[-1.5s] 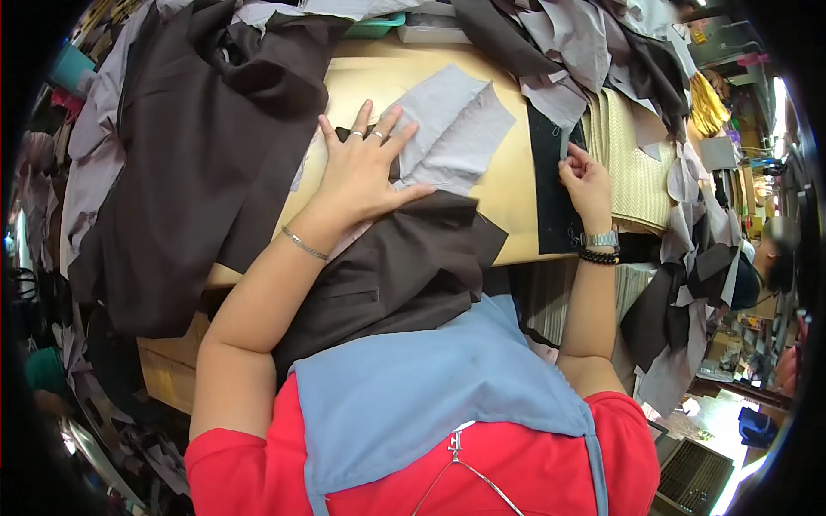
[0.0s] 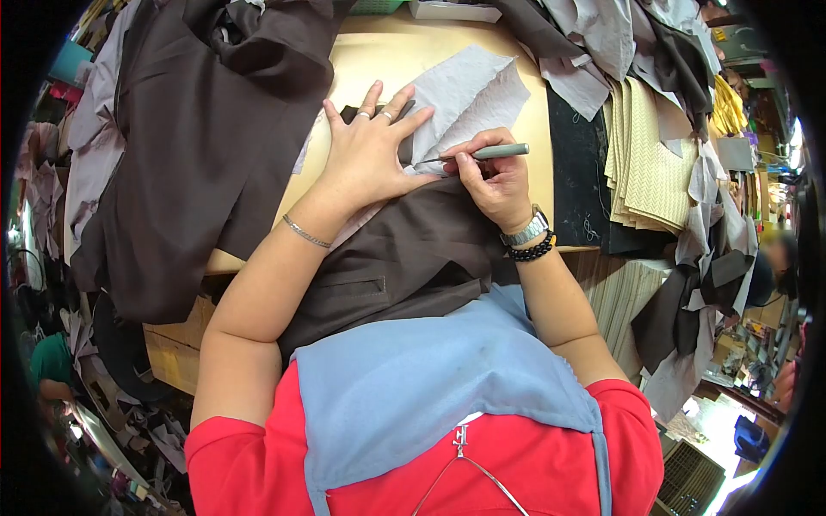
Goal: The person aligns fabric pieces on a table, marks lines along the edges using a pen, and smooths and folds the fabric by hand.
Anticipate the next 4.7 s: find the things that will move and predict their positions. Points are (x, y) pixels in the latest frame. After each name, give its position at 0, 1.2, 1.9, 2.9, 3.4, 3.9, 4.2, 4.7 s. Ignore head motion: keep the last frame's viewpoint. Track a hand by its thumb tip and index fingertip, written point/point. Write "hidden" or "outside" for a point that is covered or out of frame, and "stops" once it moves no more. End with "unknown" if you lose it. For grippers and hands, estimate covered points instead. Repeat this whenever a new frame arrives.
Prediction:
grey pen: (484, 154) (476, 174) (477, 163) (497, 149) stops
left hand: (427, 178)/(428, 111) (427, 176)/(428, 111) (427, 177)/(430, 110) (431, 181)/(428, 108) (440, 167)/(440, 106) unknown
right hand: (456, 157)/(464, 146) (446, 171)/(459, 165) (451, 158)/(460, 149) (464, 150)/(475, 142) (458, 145)/(467, 136) stops

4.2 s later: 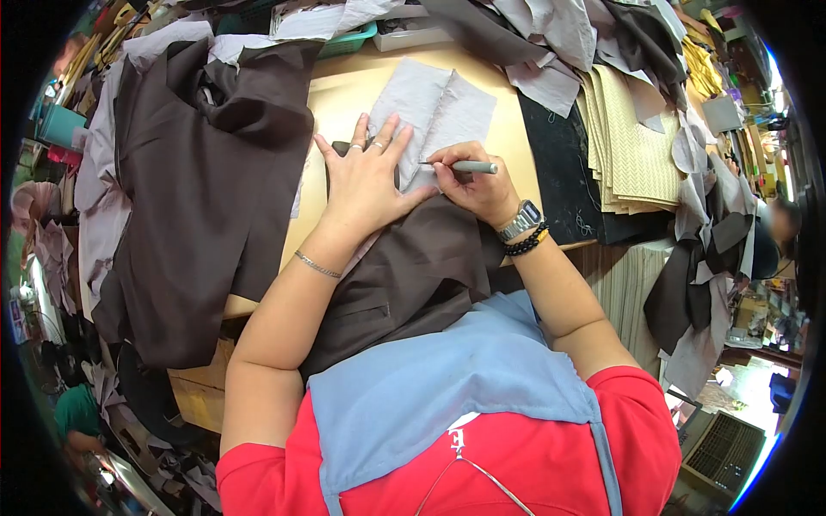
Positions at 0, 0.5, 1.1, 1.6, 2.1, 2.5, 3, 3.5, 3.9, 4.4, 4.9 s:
grey pen: (463, 165) (466, 166) (464, 168) (457, 154) (473, 106) (480, 121) (467, 125) (477, 96) (496, 98) (483, 108) (479, 104)
right hand: (434, 168)/(445, 159) (434, 167)/(446, 160) (434, 172)/(443, 162) (433, 155)/(439, 145) (454, 106)/(464, 97) (448, 127)/(459, 114) (441, 129)/(451, 119) (455, 99)/(464, 91) (465, 100)/(476, 91) (453, 111)/(462, 102) (455, 110)/(464, 99)

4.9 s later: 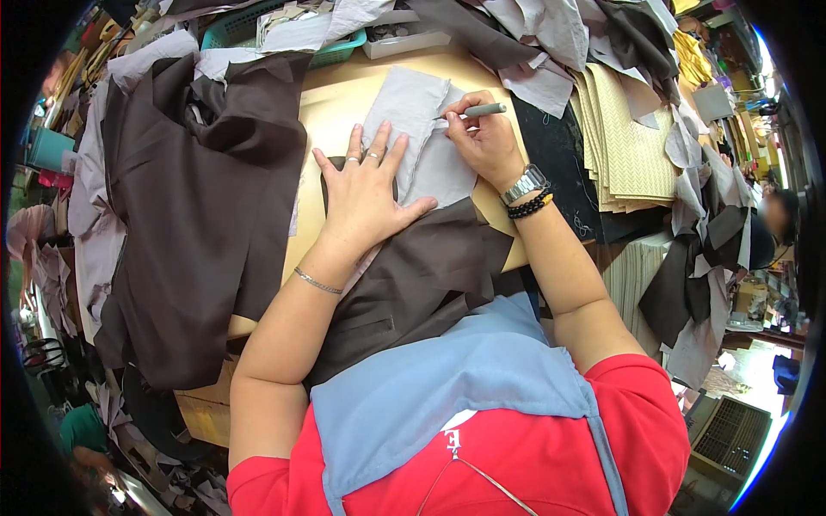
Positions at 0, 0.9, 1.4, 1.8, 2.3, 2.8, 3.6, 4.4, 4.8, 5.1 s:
grey pen: (474, 111) (475, 117) (474, 119) (477, 118) (475, 115) (463, 103) (471, 73) (578, 97) (568, 133) (568, 133)
left hand: (426, 203)/(400, 138) (447, 181)/(410, 106) unknown
right hand: (450, 118)/(459, 106) (445, 124)/(454, 113) (445, 126)/(454, 116) (446, 124)/(454, 116) (446, 120)/(457, 109) (444, 107)/(453, 96) (450, 81)/(461, 72) (561, 109)/(566, 103) (507, 155)/(514, 144) (488, 157)/(491, 147)

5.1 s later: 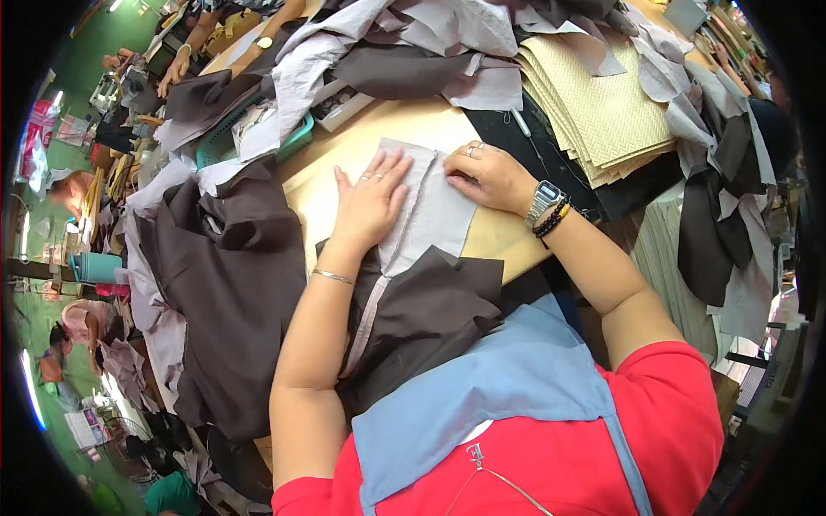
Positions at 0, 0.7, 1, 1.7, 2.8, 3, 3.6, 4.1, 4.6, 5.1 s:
left hand: (405, 189)/(409, 161) (404, 190)/(422, 167) (405, 191)/(424, 169) (404, 190)/(420, 167) (400, 181)/(430, 150) (405, 178)/(426, 152) (402, 179)/(421, 153) (409, 186)/(429, 164) (417, 193)/(420, 165) (429, 199)/(423, 162)
right hand: (453, 182)/(452, 172) (450, 182)/(437, 167) (450, 181)/(437, 163) (448, 182)/(437, 161) (449, 182)/(442, 161) (449, 180)/(438, 154) (446, 186)/(436, 167) (444, 181)/(438, 160) (444, 182)/(438, 153) (444, 178)/(439, 142)

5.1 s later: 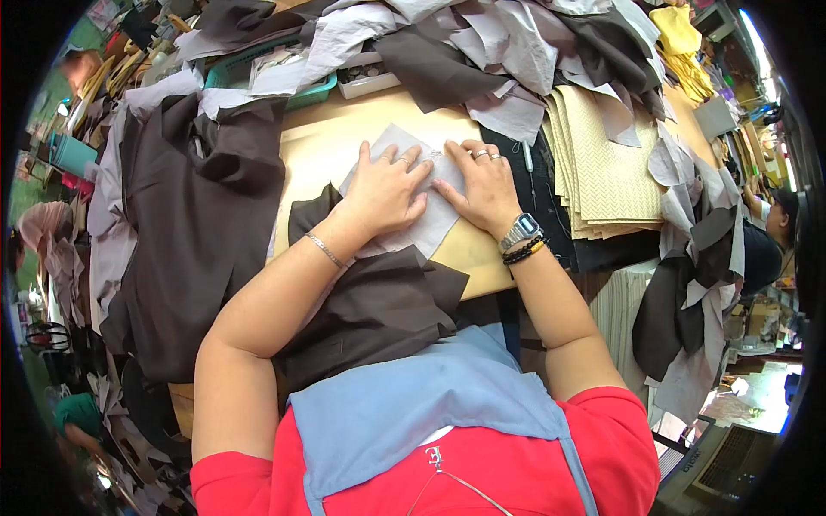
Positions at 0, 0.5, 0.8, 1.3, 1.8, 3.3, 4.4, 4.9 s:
dark brown garment piece with light grey lining: (372, 281) (371, 282) (372, 283) (372, 285) (374, 286) (379, 291) stops
left hand: (419, 196)/(426, 160) (410, 198)/(419, 167) (407, 203)/(413, 176) (398, 218)/(400, 193) (395, 225)/(397, 198) (390, 233)/(395, 197) (388, 235)/(391, 203) (381, 242)/(380, 219)
right hand: (440, 181)/(448, 146) (434, 191)/(435, 162) (434, 191)/(432, 165) (432, 194)/(428, 169) (428, 195)/(436, 152) (435, 178)/(418, 167) (453, 158)/(434, 140) (417, 210)/(398, 198)

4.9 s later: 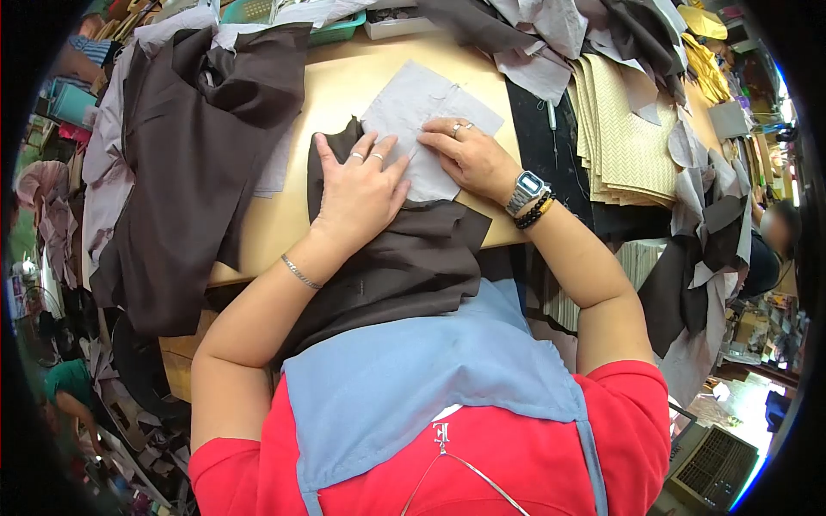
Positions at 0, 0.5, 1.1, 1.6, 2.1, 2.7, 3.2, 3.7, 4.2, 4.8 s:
dark brown garment piece with light grey lining: (394, 239) (390, 243) (389, 247) (393, 246) (390, 250) (380, 246) (390, 231) (393, 225) (391, 228) (355, 126)
left hand: (401, 182)/(402, 157) (389, 196)/(389, 182) (383, 203)/(375, 197) (381, 204)/(379, 193) (378, 207)/(379, 193) (366, 220)/(362, 216) (362, 215)/(378, 192) (364, 218)/(376, 189) (364, 213)/(346, 171) (133, 35)/(167, 26)
right hand: (441, 152)/(423, 137) (439, 166)/(413, 156) (432, 190)/(399, 174) (448, 151)/(426, 127) (414, 191)/(392, 177) (413, 201)/(384, 192) (424, 178)/(414, 148) (457, 112)/(457, 86) (439, 149)/(437, 122) (588, 128)/(555, 102)

